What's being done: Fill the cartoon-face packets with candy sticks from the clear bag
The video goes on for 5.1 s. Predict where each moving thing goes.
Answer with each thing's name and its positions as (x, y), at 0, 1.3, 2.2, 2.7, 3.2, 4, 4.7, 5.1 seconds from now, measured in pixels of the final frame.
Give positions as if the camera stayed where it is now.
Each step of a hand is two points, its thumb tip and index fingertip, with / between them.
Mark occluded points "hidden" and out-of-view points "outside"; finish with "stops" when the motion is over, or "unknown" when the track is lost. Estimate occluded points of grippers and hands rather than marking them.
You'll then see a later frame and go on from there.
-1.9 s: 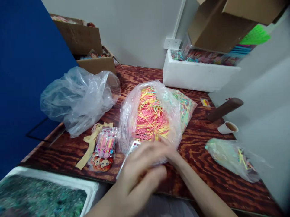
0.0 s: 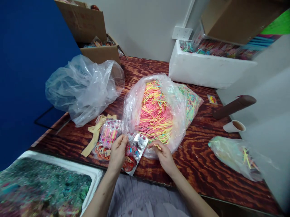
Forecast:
cartoon-face packet: (130, 156) (141, 153) (130, 158) (106, 142) (109, 142) (106, 140) stops
bunch of yellow candy sticks: (156, 146) (148, 137) (132, 160) (104, 132) (108, 130) stops
bunch of yellow candy sticks: hidden hidden hidden hidden hidden (158, 130) (155, 139) (156, 141)
left hand: (128, 137)/(128, 144) (141, 144)/(143, 143) (126, 146)/(128, 143) (100, 126)/(102, 127) (104, 127)/(104, 123) (124, 131)/(126, 128) (155, 144)/(154, 129) (155, 146)/(156, 131)
right hand: (154, 146)/(149, 148) (146, 136)/(144, 132) (131, 154)/(124, 146) (158, 135)/(156, 135) (157, 134)/(156, 134) (157, 131)/(156, 134) (153, 142)/(153, 135) (151, 145)/(148, 141)

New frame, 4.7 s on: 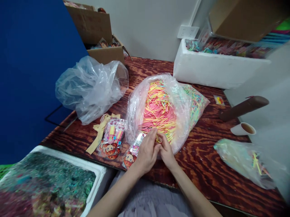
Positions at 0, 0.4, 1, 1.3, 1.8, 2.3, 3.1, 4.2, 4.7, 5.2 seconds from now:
cartoon-face packet: (134, 151) (134, 151) (134, 151) (139, 151) (139, 153) (136, 151) (131, 148) (144, 151) stops
bunch of yellow candy sticks: (158, 139) (159, 141) (160, 145) (159, 143) (160, 142) (160, 141) (161, 142) (158, 130) (152, 140) (152, 142)
left hand: (158, 144)/(157, 129) (157, 146)/(159, 131) (158, 150)/(161, 136) (139, 143)/(137, 137) (138, 141)/(138, 145) unknown
right hand: (156, 142)/(155, 135) (154, 145)/(150, 141) (155, 144)/(151, 142) (156, 142)/(153, 143) (156, 142)/(153, 142) (157, 141)/(154, 142) (157, 142)/(154, 141) (163, 123)/(159, 124) (156, 135)/(153, 129) (161, 138)/(157, 134)

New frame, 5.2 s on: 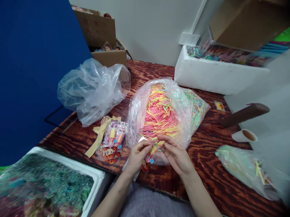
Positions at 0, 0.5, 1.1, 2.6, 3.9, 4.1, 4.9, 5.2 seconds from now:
cartoon-face packet: (147, 157) (142, 157) (140, 157) (141, 157) (115, 142) (116, 143) (111, 144) (115, 146)
bunch of yellow candy sticks: (155, 148) (148, 144) (145, 146) (144, 162) hidden hidden hidden (116, 139)
bunch of yellow candy sticks: hidden hidden hidden hidden hidden (166, 137) (167, 142) (166, 148)
left hand: (151, 147)/(153, 147) (143, 146)/(143, 144) (141, 147)/(142, 145) (146, 157)/(147, 153) (113, 129)/(110, 125) (113, 129)/(111, 126) (130, 134)/(127, 126) (157, 151)/(159, 138)
right hand: (164, 144)/(160, 139) (160, 143)/(158, 142) (157, 138)/(156, 140) (150, 159)/(144, 156) (164, 135)/(162, 138) (165, 132)/(162, 134) (167, 139)/(165, 138) (162, 149)/(159, 146)

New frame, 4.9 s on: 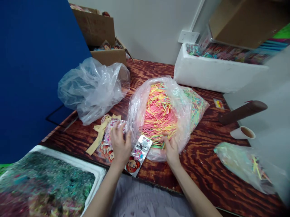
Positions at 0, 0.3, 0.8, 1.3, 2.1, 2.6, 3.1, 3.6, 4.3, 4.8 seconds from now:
cartoon-face packet: (138, 155) (138, 155) (138, 155) (138, 155) (138, 155) (138, 155) (138, 155) (143, 154) (140, 155) (127, 151)
bunch of yellow candy sticks: (167, 139) (165, 145) (167, 145) (163, 143) (165, 137) (163, 145) (164, 148) (162, 146) stops
left hand: (130, 131)/(127, 124) (156, 147)/(158, 134) (155, 150)/(156, 136) (143, 148)/(141, 138) (142, 148)/(141, 138) (143, 147)/(143, 137) (160, 153)/(163, 139) (141, 145)/(137, 145) (135, 142)/(139, 140) (127, 136)/(127, 142)
right hand: (167, 136)/(165, 135) (161, 145)/(158, 143) (163, 146)/(160, 144) (162, 143)/(159, 145) (162, 138)/(160, 137) (159, 146)/(156, 147) (159, 147)/(155, 145) (159, 146)/(156, 148) (159, 146)/(156, 148) (159, 146)/(156, 145)

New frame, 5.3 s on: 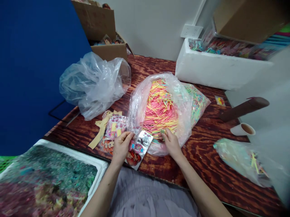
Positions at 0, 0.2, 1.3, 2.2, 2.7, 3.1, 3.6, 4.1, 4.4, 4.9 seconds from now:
cartoon-face packet: (131, 148) (135, 149) (136, 151) (113, 136) (114, 133) (107, 137) stops
bunch of yellow candy sticks: (164, 132) (167, 126) hidden (113, 129) (114, 128) (109, 128) stops
bunch of teal and yellow candy sticks: hidden hidden hidden hidden hidden hidden hidden (159, 124) (164, 120) (159, 135)
left hand: (133, 134)/(134, 136) (138, 137)/(140, 137) (139, 136)/(140, 133) (109, 124)/(111, 126) (119, 131)/(117, 125) (141, 145)/(141, 133) (140, 144)/(141, 133) (141, 144)/(141, 133) (143, 145)/(141, 133) (153, 141)/(152, 126)
right hand: (162, 133)/(162, 135) (166, 126)/(165, 127) (142, 136)/(137, 127) (144, 156)/(142, 155) (153, 146)/(151, 148) (155, 143)/(155, 139) (154, 136)/(154, 135) (161, 130)/(161, 132) (162, 126)/(163, 126) (156, 138)/(155, 139)

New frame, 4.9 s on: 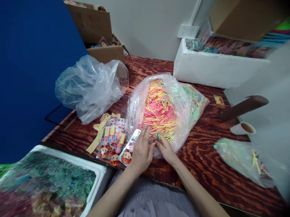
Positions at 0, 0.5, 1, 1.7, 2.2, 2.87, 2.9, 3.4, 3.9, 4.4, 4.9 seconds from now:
cartoon-face packet: (130, 147) (130, 147) (137, 143) (135, 150) (131, 149) (132, 150) (133, 150) (133, 151) (133, 150) (133, 150) (136, 152)
bunch of teal and yellow candy sticks: (157, 137) (158, 141) (158, 145) (158, 145) (158, 145) (158, 146) (158, 146) (158, 145) (161, 133) (160, 138) (162, 136)
left hand: (152, 144)/(150, 128) (161, 144)/(162, 130) (138, 141)/(136, 132) (133, 136)/(136, 137) (130, 132)/(128, 132) (133, 136)/(132, 140) (134, 137)/(132, 140) (133, 138)/(133, 138) (134, 137)/(135, 137) (135, 139)/(136, 138) (138, 140)/(140, 140)
right hand: (155, 141)/(153, 141) (155, 143)/(150, 137) (154, 145)/(152, 147) (154, 145)/(151, 147) (154, 145)/(151, 147) (154, 145)/(151, 146) (154, 145)/(151, 146) (154, 144)/(150, 144) (162, 135)/(155, 130) (159, 138)/(153, 137) (161, 135)/(158, 134)

